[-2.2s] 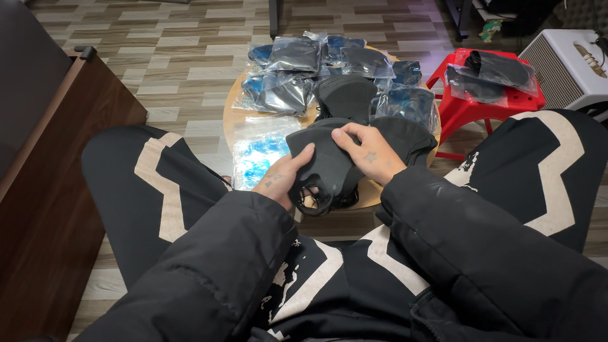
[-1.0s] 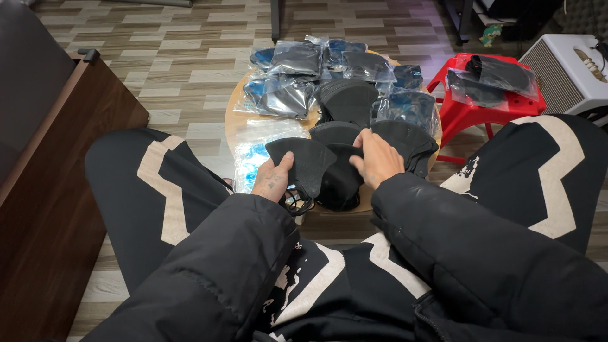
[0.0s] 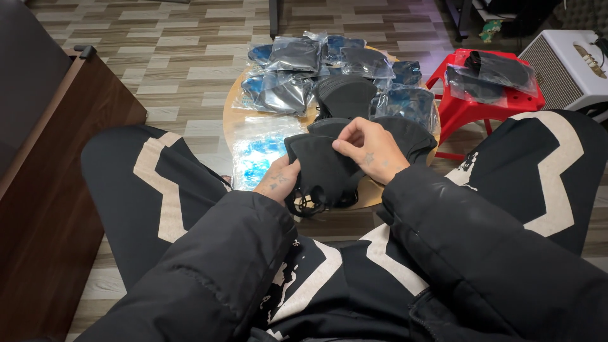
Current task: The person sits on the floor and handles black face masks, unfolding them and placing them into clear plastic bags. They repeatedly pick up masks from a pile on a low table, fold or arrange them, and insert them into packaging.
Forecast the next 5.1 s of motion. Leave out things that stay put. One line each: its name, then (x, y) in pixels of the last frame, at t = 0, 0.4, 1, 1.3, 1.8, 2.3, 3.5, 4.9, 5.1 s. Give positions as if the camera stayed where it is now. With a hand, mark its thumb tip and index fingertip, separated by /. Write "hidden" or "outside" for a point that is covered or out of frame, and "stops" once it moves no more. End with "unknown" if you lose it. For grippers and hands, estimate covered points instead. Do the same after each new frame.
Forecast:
stack of black face masks: (312, 166) (320, 169) (324, 160) (324, 161) (284, 156) (295, 158) (311, 168) (325, 166) (314, 162)
black face mask: hidden hidden hidden hidden (337, 166) (337, 166) (325, 167) (326, 163) (315, 161)
left hand: (319, 147)/(312, 151) (314, 124)/(318, 145) (289, 124)/(304, 115) (296, 129)/(311, 129) (264, 146)/(260, 153) (279, 145)/(271, 153) (319, 144)/(317, 149) (319, 139)/(322, 149) (304, 147)/(302, 156)
right hand: (335, 147)/(339, 143) (339, 142)/(345, 141) (336, 135)/(335, 151) (332, 133)/(333, 145) (358, 160)/(361, 152) (349, 173)/(361, 147) (340, 152)/(346, 149) (337, 137)/(333, 149) (341, 141)/(342, 151)

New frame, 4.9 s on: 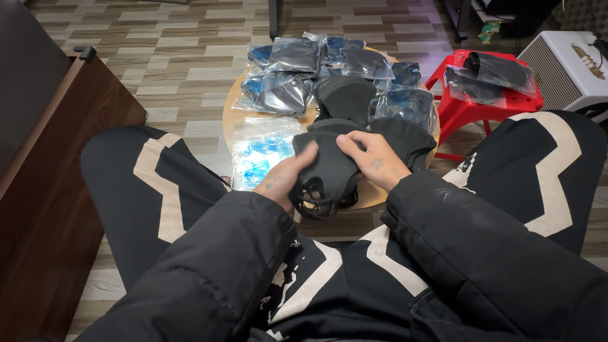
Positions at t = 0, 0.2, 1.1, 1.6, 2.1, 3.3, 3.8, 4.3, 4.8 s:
stack of black face masks: (325, 167) (314, 164) (298, 159) (296, 158) (301, 151) (322, 163) (325, 167) (286, 160) (277, 159)
black face mask: hidden hidden (336, 168) (343, 165) (333, 181) (323, 159) (326, 164) hidden hidden
left hand: (319, 140)/(322, 150) (304, 148)/(302, 157) (283, 149)/(273, 151) (278, 149)/(269, 153) (296, 146)/(289, 152) (287, 128)/(306, 123) (320, 141)/(320, 152) (268, 151)/(260, 161) (263, 150)/(252, 165)
right hand: (337, 138)/(333, 150) (341, 142)/(342, 152) (343, 175)/(355, 146) (357, 151)/(359, 142) (337, 161)/(331, 156) (336, 139)/(335, 156) (333, 137)/(332, 152) (352, 166)/(355, 155) (362, 168)/(371, 158)

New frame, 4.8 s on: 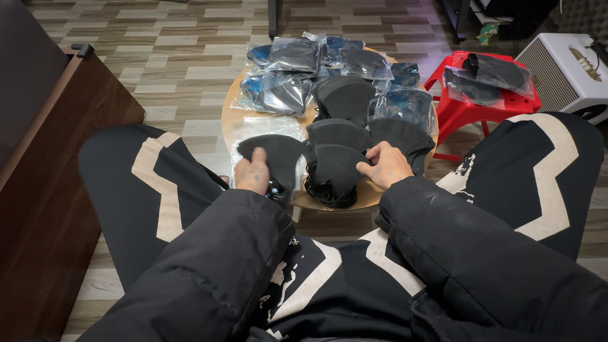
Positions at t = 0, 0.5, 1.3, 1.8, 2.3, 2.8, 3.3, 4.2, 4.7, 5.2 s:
stack of black face masks: (275, 159) (278, 163) (283, 159) (289, 154) (303, 161) (317, 164) (324, 161) (288, 154) (279, 150) (291, 155)
black face mask: (338, 165) (339, 166) (341, 150) (353, 136) (321, 155) (326, 161) (325, 157) hidden hidden hidden
left hand: (261, 149)/(251, 164) (261, 154)/(251, 166) (265, 150)/(254, 161) (273, 144)/(264, 150) (310, 135)/(304, 138) (318, 129)/(314, 144) (286, 122)/(307, 116) (275, 145)/(265, 150) (264, 145)/(256, 151) (275, 146)/(265, 150)
right hand: (360, 168)/(369, 159) (358, 164)/(371, 158) (367, 144)/(369, 138) (384, 120)/(381, 115) (341, 142)/(345, 140) (339, 139)/(344, 138) (335, 135)/(333, 149) (360, 156)/(363, 151) (370, 155)/(377, 150) (365, 145)/(370, 140)

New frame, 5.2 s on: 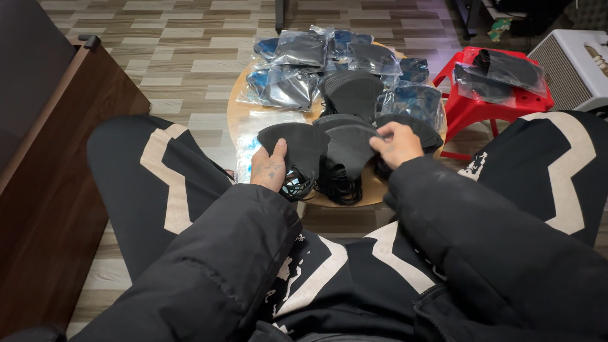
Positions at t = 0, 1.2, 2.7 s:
stack of black face masks: (296, 150) (328, 159) (341, 150)
black face mask: (350, 147) (333, 155) hidden
left hand: (281, 140)/(270, 145) (318, 126)/(312, 136) (320, 143)/(317, 138)
right hand: (371, 141)/(376, 136) (356, 144)/(358, 154) (350, 139)/(342, 139)

